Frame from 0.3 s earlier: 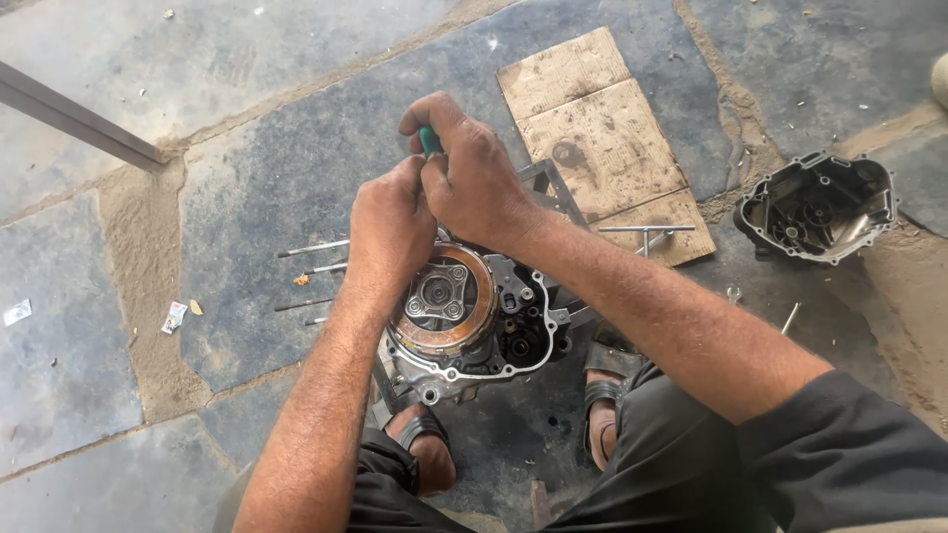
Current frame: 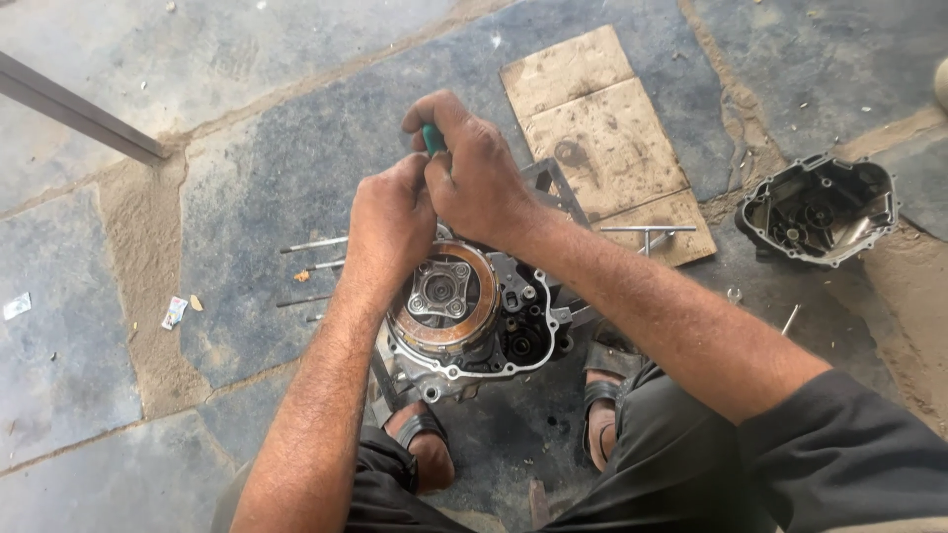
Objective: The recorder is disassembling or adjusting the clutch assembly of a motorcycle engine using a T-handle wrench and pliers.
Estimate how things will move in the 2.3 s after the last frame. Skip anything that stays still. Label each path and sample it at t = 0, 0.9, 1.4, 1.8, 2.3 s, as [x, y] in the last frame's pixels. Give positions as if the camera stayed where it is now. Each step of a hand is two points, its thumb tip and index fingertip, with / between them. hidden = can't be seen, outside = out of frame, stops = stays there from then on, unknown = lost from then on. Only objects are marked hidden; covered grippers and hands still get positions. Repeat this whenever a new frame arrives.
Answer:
left hand: [432, 175]/[435, 176] [438, 223]/[401, 203] [420, 218]/[409, 205] [415, 226]/[406, 207] [427, 220]/[407, 209]
right hand: [444, 159]/[418, 131] [447, 154]/[421, 125] [444, 160]/[415, 133] [451, 157]/[423, 128] [457, 114]/[428, 88]

